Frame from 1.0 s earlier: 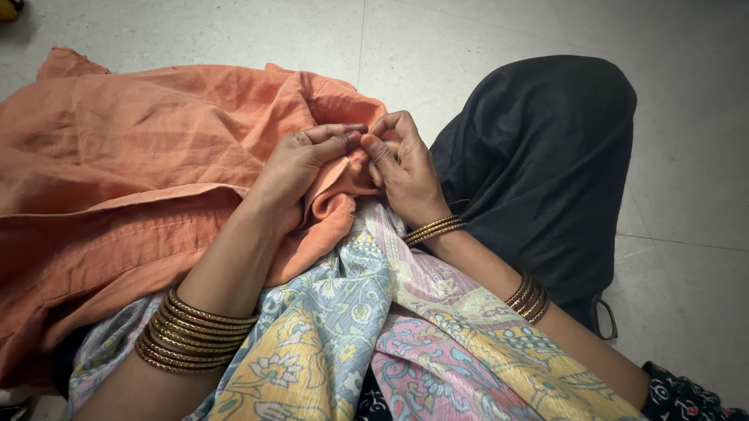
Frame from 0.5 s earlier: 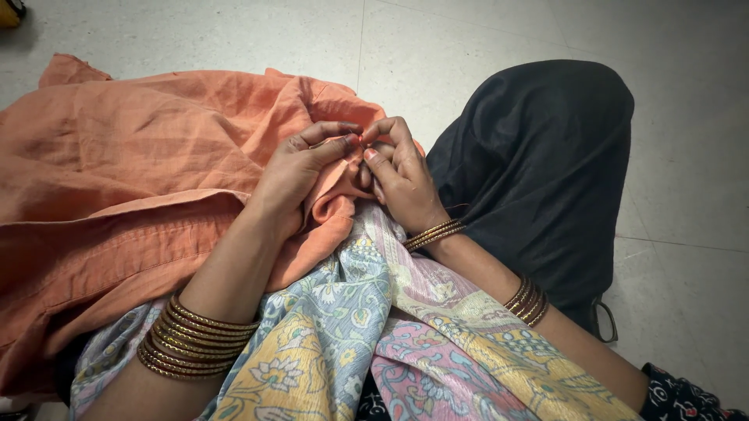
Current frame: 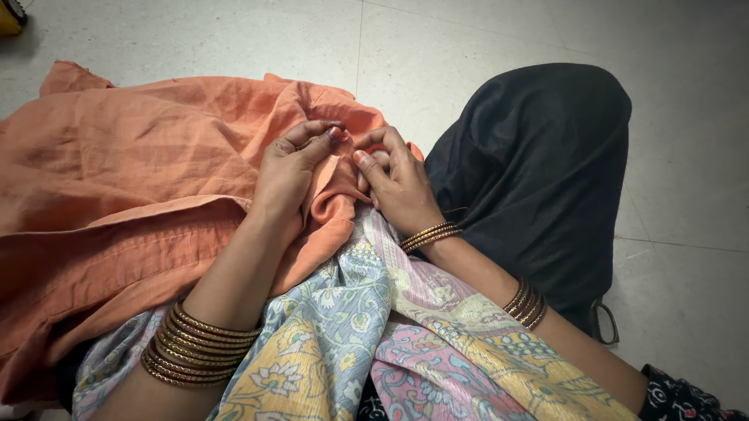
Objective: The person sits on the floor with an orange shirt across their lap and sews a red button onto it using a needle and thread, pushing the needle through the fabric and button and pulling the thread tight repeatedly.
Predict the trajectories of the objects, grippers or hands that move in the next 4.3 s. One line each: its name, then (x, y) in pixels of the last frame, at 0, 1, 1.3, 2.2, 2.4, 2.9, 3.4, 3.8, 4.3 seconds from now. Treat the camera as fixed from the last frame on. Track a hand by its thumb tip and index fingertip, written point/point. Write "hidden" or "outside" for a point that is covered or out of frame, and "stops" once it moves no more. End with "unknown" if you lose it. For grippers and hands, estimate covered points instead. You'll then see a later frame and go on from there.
small red button: hidden hidden hidden hidden hidden (351, 151) (346, 150) (334, 138) (331, 130)
left hand: (332, 133)/(338, 128) (358, 148)/(363, 143) (357, 147)/(363, 140) (354, 148)/(358, 146) (354, 150)/(357, 145) (354, 152)/(353, 137) (346, 156)/(339, 132) (337, 136)/(335, 136) (336, 131)/(333, 131)
right hand: (359, 153)/(358, 151) (364, 154)/(361, 158) (364, 154)/(360, 159) (360, 148)/(362, 140) (362, 146)/(362, 142) (366, 142)/(368, 139) (371, 139)/(369, 135) (370, 143)/(369, 144) (375, 142)/(373, 141)

